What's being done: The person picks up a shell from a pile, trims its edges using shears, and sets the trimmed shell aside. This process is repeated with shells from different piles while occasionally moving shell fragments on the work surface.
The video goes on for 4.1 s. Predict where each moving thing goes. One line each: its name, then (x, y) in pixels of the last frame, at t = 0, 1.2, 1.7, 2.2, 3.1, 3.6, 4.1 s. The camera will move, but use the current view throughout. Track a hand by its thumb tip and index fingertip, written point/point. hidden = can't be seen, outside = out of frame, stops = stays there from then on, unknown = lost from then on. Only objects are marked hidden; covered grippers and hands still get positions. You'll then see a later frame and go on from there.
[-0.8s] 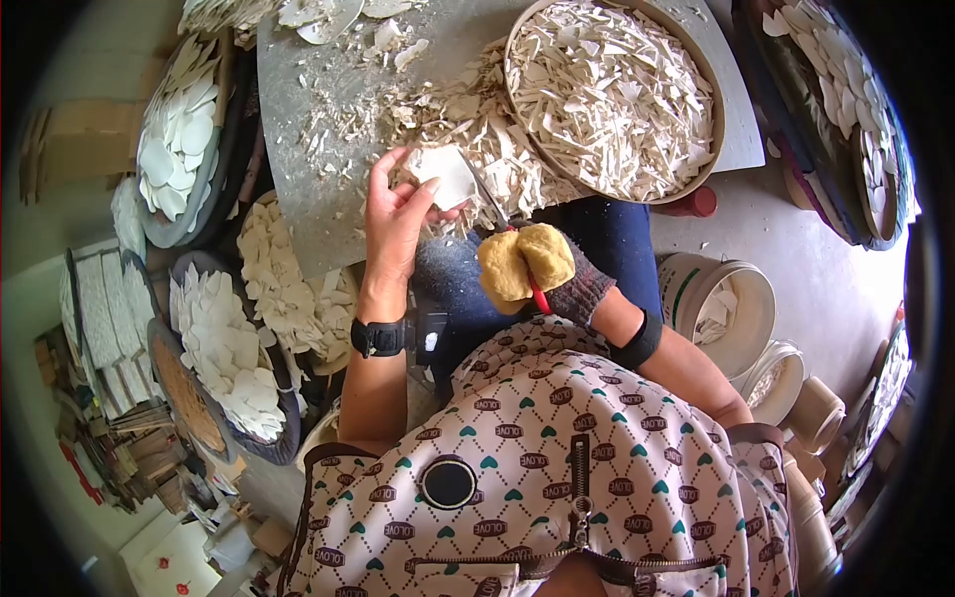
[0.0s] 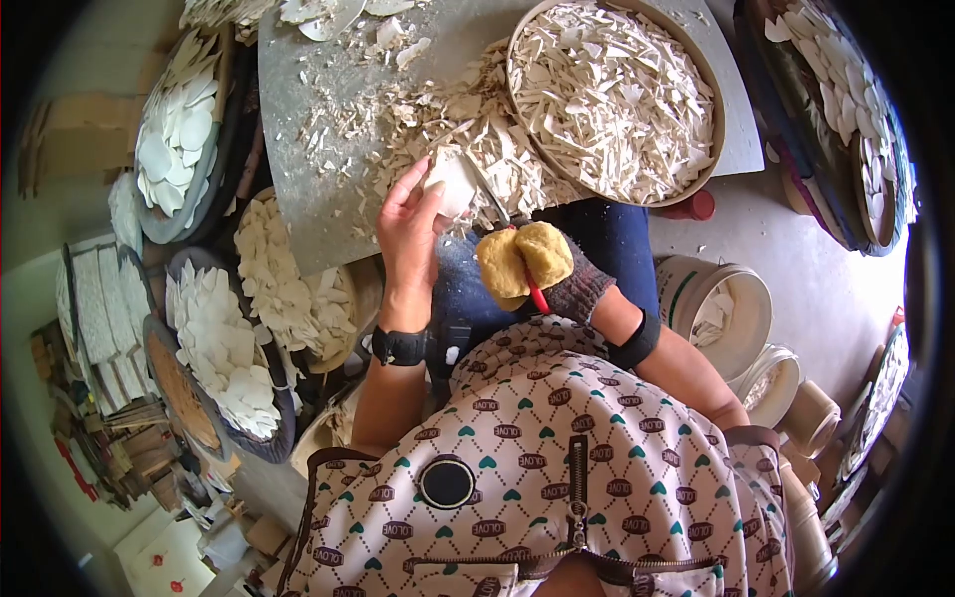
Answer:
shears with padded red handles: (512, 236) (507, 242) (509, 237) (512, 243) (510, 282) (528, 246) (486, 278)
small white trimmed shell slice: (451, 182) (436, 172) (448, 178) (339, 222) hidden hidden hidden
small rough shell fragment: (391, 34) (391, 34) (391, 34) (391, 34) (389, 24) (372, 191) hidden
left hand: (439, 189)/(429, 164) (432, 173)/(422, 152) (441, 175)/(438, 153) (328, 221)/(322, 203) (390, 32)/(377, 34) (371, 195)/(370, 175) (322, 418)/(322, 410)
right hand: (499, 288)/(493, 261) (503, 293)/(491, 260) (498, 281)/(492, 258) (514, 266)/(501, 262) (520, 287)/(505, 281) (526, 241)/(508, 247) (502, 289)/(484, 284)

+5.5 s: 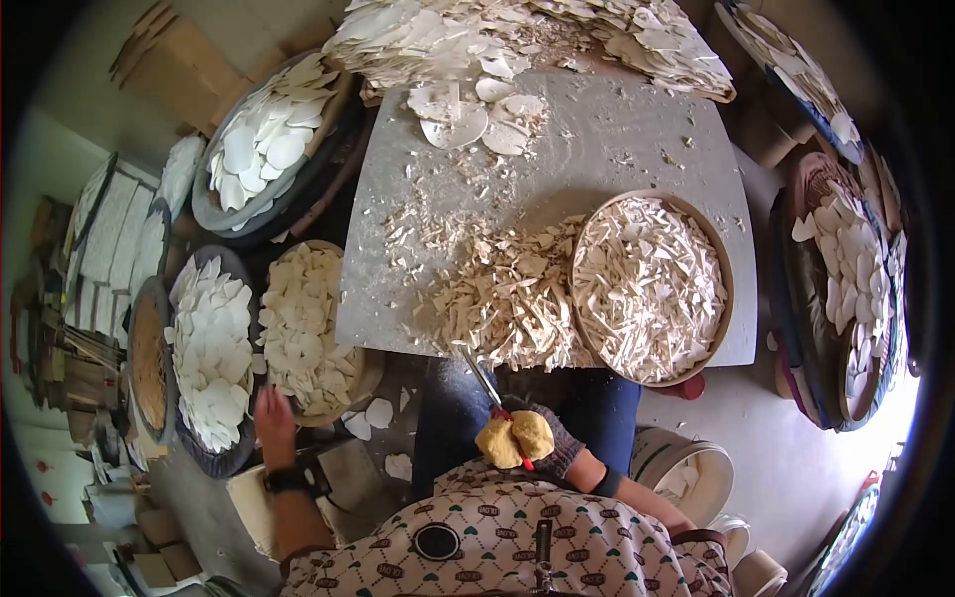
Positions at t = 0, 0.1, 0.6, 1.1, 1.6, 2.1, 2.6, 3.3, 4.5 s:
shears with padded red handles: (503, 415) (506, 412) (523, 404) (517, 406) (513, 421) (597, 389) (853, 256) (680, 336) (606, 381)
large oval white shell slice: (457, 127) (457, 127) (463, 123) (444, 191) (464, 255) (506, 375) (793, 178) hidden hidden
left hand: (275, 399)/(274, 388) (282, 310)/(291, 297) (469, 140)/(463, 137) (415, 194)/(411, 185) (404, 279)/(406, 258) (492, 336)/(502, 326) (491, 368)/(497, 347) (479, 350)/(488, 338) (497, 148)/(502, 150)
right hand: (509, 428)/(498, 417) (509, 429)/(500, 418) (532, 404)/(521, 405) (523, 415)/(515, 409) (514, 438)/(506, 428) (602, 407)/(580, 389) (850, 258)/(839, 244) (689, 369)/(670, 336) (611, 403)/(595, 392)

